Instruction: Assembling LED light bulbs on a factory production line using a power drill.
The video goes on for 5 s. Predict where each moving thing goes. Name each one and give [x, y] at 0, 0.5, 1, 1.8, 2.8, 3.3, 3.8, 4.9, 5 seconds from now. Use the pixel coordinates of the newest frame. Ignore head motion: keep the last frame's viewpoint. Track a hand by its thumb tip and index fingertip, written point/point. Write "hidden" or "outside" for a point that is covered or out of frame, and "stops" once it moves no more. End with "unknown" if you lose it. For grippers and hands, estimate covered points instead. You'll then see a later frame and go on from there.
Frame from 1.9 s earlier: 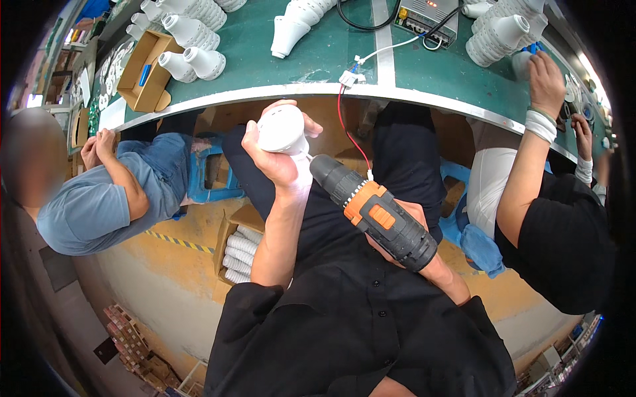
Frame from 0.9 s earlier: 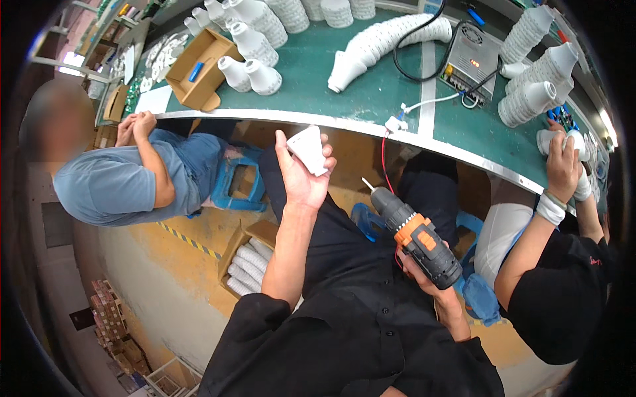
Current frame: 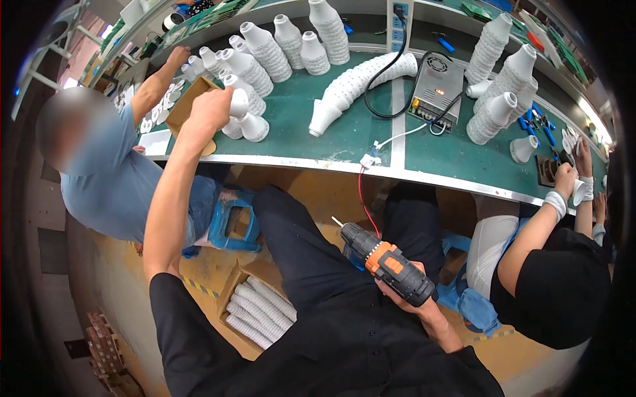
orange and black cordless drill: [386, 262] [390, 263] [367, 261] [393, 266] [377, 272] stops
white plastic bulb housing: [237, 102] [237, 81] stops
white plastic bulb housing: [321, 118] [321, 118] [320, 110] [307, 210] [316, 214] stops
left hand: [224, 109]/[232, 89] [237, 106]/[241, 97] [323, 115]/[306, 91] [286, 198]/[317, 191] [292, 204]/[319, 189] stops
right hand: [378, 282]/[382, 275] [382, 282]/[386, 274] [368, 284]/[376, 271] [386, 282]/[389, 271] [377, 287]/[381, 275] [374, 290]/[379, 276] stops

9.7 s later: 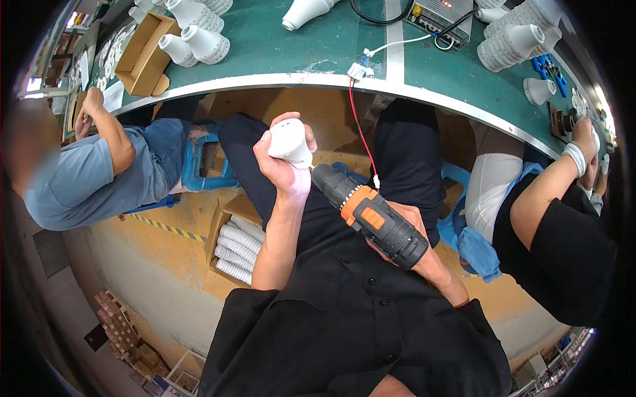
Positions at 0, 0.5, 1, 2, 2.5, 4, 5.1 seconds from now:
orange and black cordless drill: [369, 214] [368, 213] [367, 212] [365, 209] hidden [370, 206] [348, 200]
white plastic bulb housing: [289, 143] [291, 143] [291, 142] [299, 144] [293, 139] [256, 3] outside
left hand: [265, 134]/[297, 114] [266, 135]/[299, 114] [266, 134]/[298, 115] [273, 137]/[307, 117] [266, 131]/[300, 112] [244, 11]/outside [288, 27]/outside

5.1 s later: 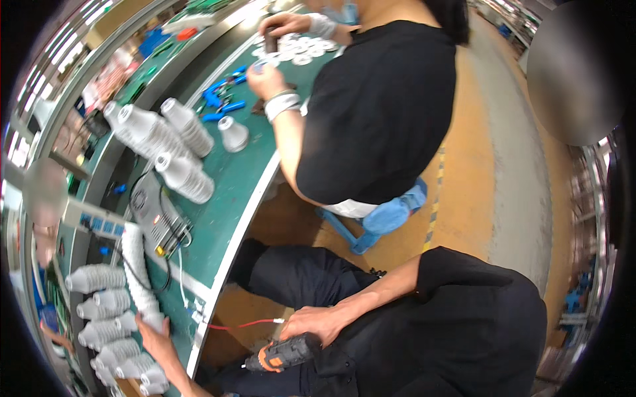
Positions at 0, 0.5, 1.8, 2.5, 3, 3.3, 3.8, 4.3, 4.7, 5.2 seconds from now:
orange and black cordless drill: [282, 354] [295, 354] [293, 341] [292, 351] [289, 336] [300, 339] [289, 319] [291, 325] [284, 320] [282, 336]
white plastic bulb housing: [153, 322] [170, 340] [243, 366] [242, 371] [166, 339] [158, 329] [163, 338] [163, 338] [163, 338] [239, 371]
left hand: [163, 323]/[138, 314] [183, 346]/[153, 330] [225, 380]/[224, 354] [222, 387]/[224, 361] [158, 337]/[156, 337] [146, 331]/[138, 333] [128, 320]/[118, 316] [162, 333]/[149, 335] [168, 337]/[145, 344] [219, 392]/[215, 367]
right hand: [308, 353]/[294, 345] [316, 350]/[296, 346] [307, 345]/[292, 344] [313, 348]/[301, 344] [309, 348]/[298, 342] [315, 339]/[301, 333] [313, 321]/[288, 318] [308, 328]/[295, 323] [305, 330]/[294, 328] [305, 353]/[290, 347]

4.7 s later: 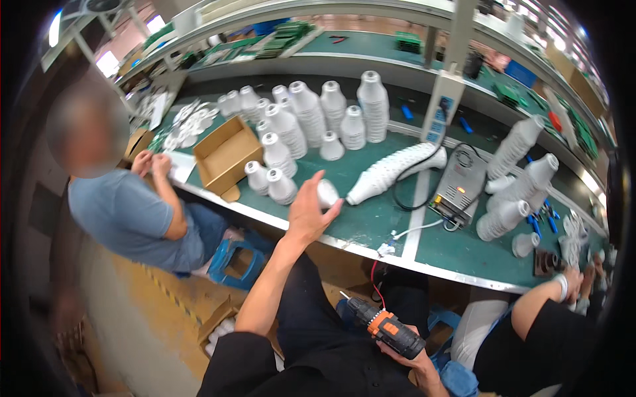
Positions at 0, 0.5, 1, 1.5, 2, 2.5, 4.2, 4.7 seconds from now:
orange and black cordless drill: [386, 327] [379, 333] [363, 344] [370, 336] stops
white plastic bulb housing: [326, 194] [309, 280] [312, 284] [321, 281] [318, 272] [320, 276] [320, 277] [325, 276]
left hand: [339, 205]/[323, 175] [285, 265]/[319, 263] [293, 272]/[322, 266] [293, 268]/[331, 266] [295, 260]/[333, 258] [301, 264]/[336, 263] stops
right hand: [377, 346]/[378, 336] [363, 355]/[365, 339] [355, 359]/[356, 350] [358, 355]/[363, 347] stops

